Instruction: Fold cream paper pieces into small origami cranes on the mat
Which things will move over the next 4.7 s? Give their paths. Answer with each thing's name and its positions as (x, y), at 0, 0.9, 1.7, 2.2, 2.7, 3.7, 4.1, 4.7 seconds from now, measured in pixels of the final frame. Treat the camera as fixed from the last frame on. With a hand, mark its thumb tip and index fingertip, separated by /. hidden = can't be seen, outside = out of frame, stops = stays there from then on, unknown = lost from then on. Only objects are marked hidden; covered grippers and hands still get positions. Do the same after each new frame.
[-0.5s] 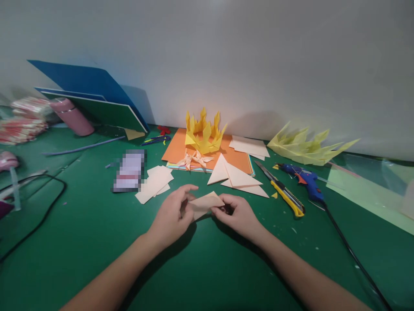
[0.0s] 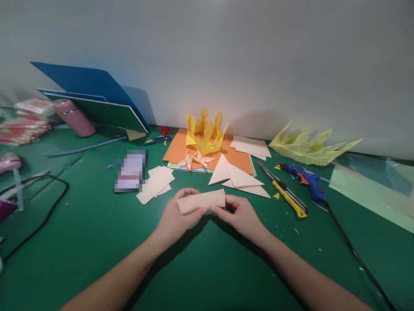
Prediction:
left hand: (206, 209)/(198, 196) (194, 203)/(190, 188) (192, 200)/(197, 201) (192, 200)/(195, 199) (191, 202)/(198, 204) (199, 211)/(197, 216) (197, 211)/(194, 215) (194, 209)/(195, 215)
right hand: (211, 209)/(211, 211) (225, 197)/(224, 199) (219, 202)/(217, 194) (220, 201)/(221, 193) (223, 212)/(219, 217) (219, 213)/(213, 218) (217, 212)/(211, 214) (218, 210)/(212, 213)

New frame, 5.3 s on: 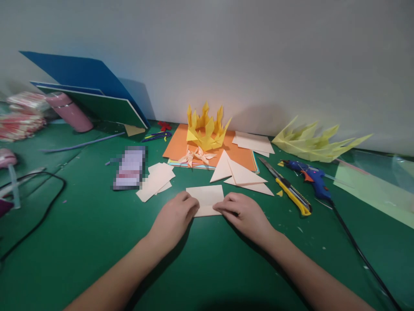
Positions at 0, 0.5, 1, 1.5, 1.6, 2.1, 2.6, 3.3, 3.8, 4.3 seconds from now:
left hand: (195, 205)/(197, 214) (195, 205)/(197, 214) (195, 213)/(200, 219) (190, 226)/(207, 214) (191, 226)/(207, 214) (192, 226)/(208, 215) (186, 225)/(202, 223) (181, 223)/(194, 228) (189, 216)/(194, 224) (201, 217)/(206, 220)
right hand: (219, 207)/(212, 211) (219, 208)/(213, 211) (219, 209)/(212, 212) (221, 212)/(215, 211) (219, 215)/(214, 213) (216, 220)/(211, 213) (216, 220)/(212, 216) (215, 222)/(211, 220) (223, 207)/(227, 214) (217, 205)/(210, 185)

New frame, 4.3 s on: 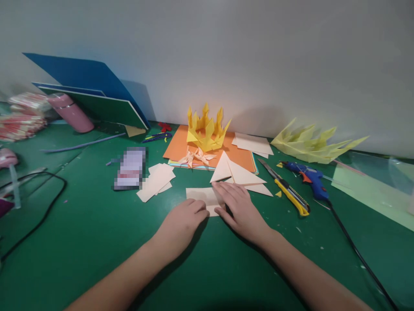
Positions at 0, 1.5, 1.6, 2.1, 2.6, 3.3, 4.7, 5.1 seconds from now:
folded cream paper: (206, 200) (212, 213) (211, 214) (210, 214) (209, 215) (209, 212) (204, 212) (204, 212)
left hand: (201, 217)/(206, 220) (203, 218)/(205, 223) (204, 217)/(204, 221) (204, 214)/(203, 222) (204, 217)/(203, 221) (200, 222)/(207, 221) (214, 243)/(209, 221) (215, 244)/(209, 221)
right hand: (216, 205)/(210, 186) (216, 208)/(210, 207) (215, 211)/(211, 210) (216, 215)/(213, 216) (216, 217)/(213, 216) (217, 217)/(213, 216) (214, 221)/(200, 212) (214, 221)/(202, 213)

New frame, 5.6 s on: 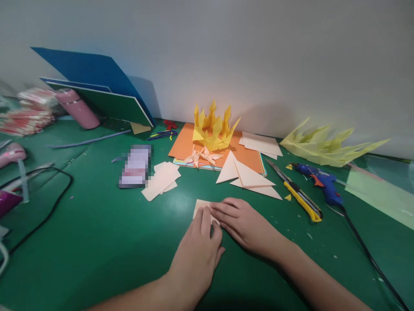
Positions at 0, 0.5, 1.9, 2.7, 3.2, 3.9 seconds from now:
folded cream paper: (210, 213) (212, 214) (219, 216) (218, 220) (217, 221) (213, 214)
left hand: (221, 245)/(215, 220) (200, 221)/(209, 212) (207, 209)/(211, 207) (210, 213)/(211, 229) (205, 215)/(208, 224) (219, 218)/(216, 214)
right hand: (220, 224)/(206, 214) (220, 221)/(207, 212) (226, 210)/(227, 212) (229, 202)/(229, 208) (229, 203)/(228, 210) (230, 199)/(229, 183)

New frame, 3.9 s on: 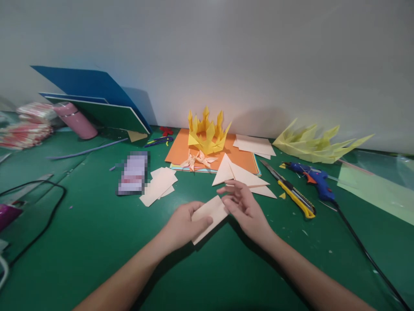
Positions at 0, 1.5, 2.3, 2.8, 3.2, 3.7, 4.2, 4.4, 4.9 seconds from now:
folded cream paper: (210, 217) (210, 213) (218, 206) (213, 203) (214, 204) (215, 202) (213, 212) (211, 222) (215, 212)
left hand: (216, 220)/(213, 217) (216, 214)/(210, 210) (213, 211)/(213, 212) (212, 213)/(210, 220) (217, 216)/(202, 221) (214, 212)/(199, 218) (218, 217)/(207, 204) (218, 215)/(211, 219) (210, 205)/(207, 216)
right hand: (226, 201)/(224, 186) (212, 224)/(211, 225) (219, 211)/(229, 222) (217, 216)/(222, 218) (219, 215)/(228, 217) (220, 210)/(231, 217) (217, 212)/(228, 220) (215, 217)/(221, 225) (217, 220)/(221, 217)

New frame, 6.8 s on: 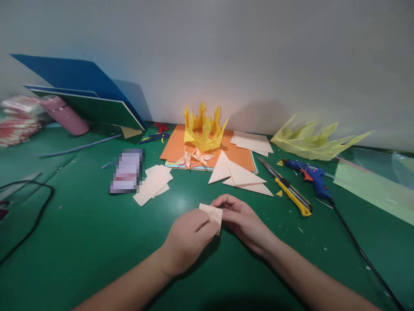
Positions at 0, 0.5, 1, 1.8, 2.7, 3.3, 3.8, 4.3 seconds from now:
folded cream paper: (212, 217) (211, 215) (211, 221) (211, 230) (205, 226) (211, 222) (215, 227) (205, 209)
left hand: (212, 225)/(213, 237) (207, 220)/(210, 231) (214, 218)/(204, 210) (214, 219)/(208, 219) (209, 208)/(203, 216) (207, 209)/(210, 207) (211, 221)/(210, 215) (204, 200)/(200, 198)
right hand: (215, 214)/(217, 207) (219, 205)/(219, 208) (218, 210)/(220, 211) (214, 212)/(220, 219) (212, 216)/(215, 220) (212, 212)/(218, 213) (214, 212)/(214, 208) (214, 218)/(209, 215)

